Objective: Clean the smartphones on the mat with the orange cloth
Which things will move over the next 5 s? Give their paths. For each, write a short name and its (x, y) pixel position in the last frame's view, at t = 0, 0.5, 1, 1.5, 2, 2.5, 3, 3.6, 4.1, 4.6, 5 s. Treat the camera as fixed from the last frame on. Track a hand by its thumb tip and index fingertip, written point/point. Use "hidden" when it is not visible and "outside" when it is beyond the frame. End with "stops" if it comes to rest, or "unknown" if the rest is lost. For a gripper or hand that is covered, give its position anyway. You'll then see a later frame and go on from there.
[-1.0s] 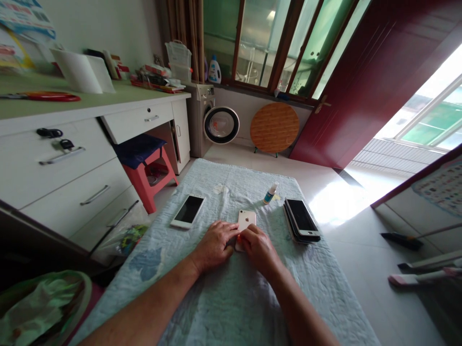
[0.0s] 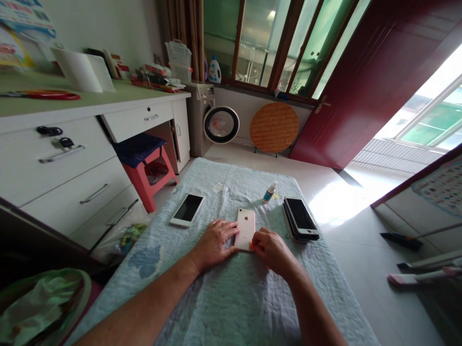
orange cleaning cloth: (252, 247) (240, 242) (258, 247) (260, 243) (269, 229) (269, 233) (283, 247) stops
left hand: (239, 250)/(242, 232) (242, 250)/(242, 233) (237, 250)/(241, 232) (238, 250)/(242, 233) (238, 250)/(241, 232) (236, 251)/(240, 233) (236, 244)/(240, 236) (238, 250)/(242, 237) (243, 247)/(246, 227) (232, 228)/(230, 209) (236, 233)/(235, 211)
right hand: (257, 244)/(254, 250) (241, 245)/(240, 252) (259, 247)/(258, 253) (263, 241)/(261, 246) (271, 230)/(267, 235) (268, 230)/(267, 238) (254, 235)/(250, 237) (254, 232)/(256, 223) (251, 239)/(245, 230) (241, 247)/(234, 242) (236, 240)/(233, 235)

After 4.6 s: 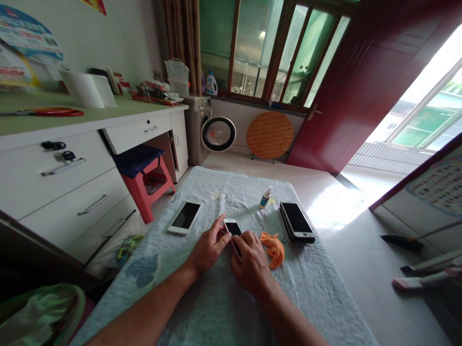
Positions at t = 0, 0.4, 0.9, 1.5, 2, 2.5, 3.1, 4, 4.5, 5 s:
rose gold iPhone with white front: (235, 236) (239, 235) (241, 236) (241, 235) (241, 235) (241, 235) (242, 235) (255, 227) (297, 218) (297, 218)
left hand: (229, 234)/(226, 215) (233, 238)/(232, 217) (225, 239)/(230, 218) (228, 241)/(231, 220) (230, 241)/(238, 226) (226, 243)/(233, 232) (225, 244)/(235, 230) stops
right hand: (238, 253)/(231, 248) (234, 246)/(230, 241) (244, 243)/(239, 234) (251, 245)/(247, 232) (248, 247)/(244, 233) (250, 241)/(247, 229) (239, 246)/(246, 227) (255, 241)/(262, 214) (292, 223)/(305, 208) (292, 222)/(306, 209)

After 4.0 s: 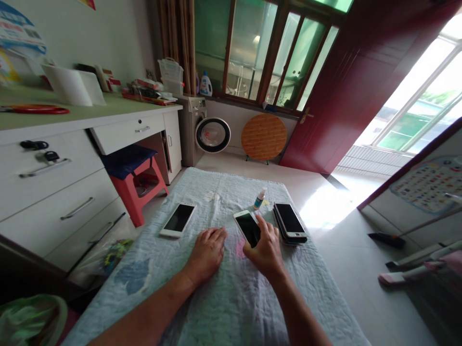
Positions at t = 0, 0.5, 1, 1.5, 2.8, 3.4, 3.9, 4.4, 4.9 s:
rose gold iPhone with white front: (249, 229) (290, 219) stops
white smartphone with black screen: (178, 220) (178, 220) (178, 220) (178, 220) (185, 220) (214, 226) (219, 233) (229, 241) (228, 240)
orange cleaning cloth: (269, 249) (269, 249) (269, 249) (269, 249) (259, 239) (255, 241) (257, 246) (255, 242) (231, 240)
left hand: (221, 247)/(229, 234) (221, 248)/(229, 234) (222, 248)/(229, 234) (221, 247)/(228, 233) (188, 225)/(186, 209) (211, 234)/(215, 216) (222, 246)/(221, 226) (222, 267)/(228, 230) (227, 263)/(229, 226)
right hand: (249, 242)/(256, 216) (286, 224)/(297, 209) (286, 223)/(298, 209) (272, 226)/(275, 213) (260, 240)/(257, 240) (254, 236)/(252, 240) (255, 229)/(256, 229) (254, 237)/(253, 231) (234, 244)/(230, 236)

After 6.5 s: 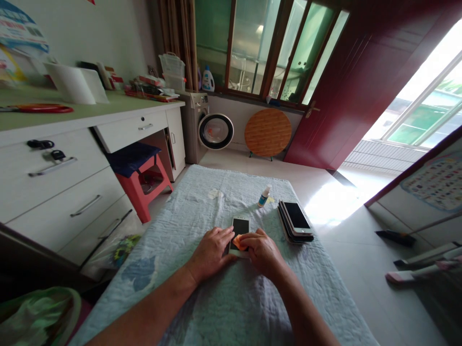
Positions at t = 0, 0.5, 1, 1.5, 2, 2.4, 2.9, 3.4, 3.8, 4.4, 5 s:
orange cleaning cloth: (239, 241) (244, 220) (236, 226) (243, 220) (236, 221) (245, 219) (237, 224) (247, 227) (248, 226) (251, 231) (251, 236)
right hand: (248, 244)/(236, 252) (245, 230)/(239, 222) (240, 234)/(229, 229) (244, 229)/(239, 222) (233, 230)/(227, 224) (238, 228)/(234, 220) (243, 237)/(231, 230) (249, 232)/(242, 228) (250, 228)/(251, 221) (250, 225)/(250, 230) (249, 234)/(249, 228)

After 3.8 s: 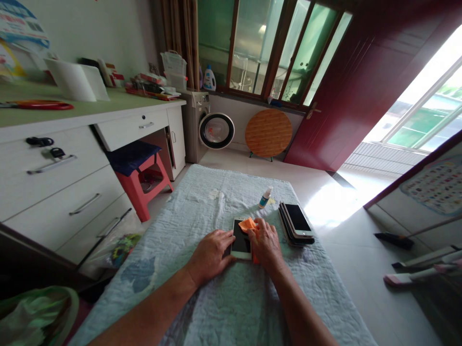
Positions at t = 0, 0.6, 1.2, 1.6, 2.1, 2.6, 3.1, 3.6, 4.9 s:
orange cleaning cloth: (249, 228) (252, 233) (252, 238) (257, 242) (258, 238) (253, 230) (251, 231) (242, 232) (245, 230)
right hand: (251, 230)/(252, 223) (251, 227)/(250, 231) (250, 236)/(250, 230) (253, 230)/(248, 227) (253, 229)/(255, 228) (250, 229)/(251, 231) (257, 227)/(255, 230) (242, 236)/(244, 245) (248, 231)/(241, 231)

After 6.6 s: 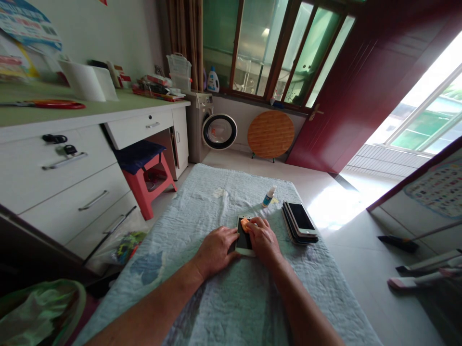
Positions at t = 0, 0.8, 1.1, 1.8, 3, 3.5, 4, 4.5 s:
orange cleaning cloth: (245, 226) (248, 229) (251, 225) (252, 222) (249, 216) (238, 219) stops
left hand: (243, 255)/(243, 240) (243, 256)/(243, 239) (244, 256)/(243, 239) (241, 255)/(243, 240) (245, 255)/(243, 241) (245, 256)/(244, 235) (245, 252)/(242, 238) (243, 250)/(241, 228)
right hand: (250, 229)/(243, 230) (252, 233)/(244, 231) (254, 226)/(250, 229) (254, 222)/(252, 225) (251, 215)/(249, 218) (241, 219)/(237, 222) stops

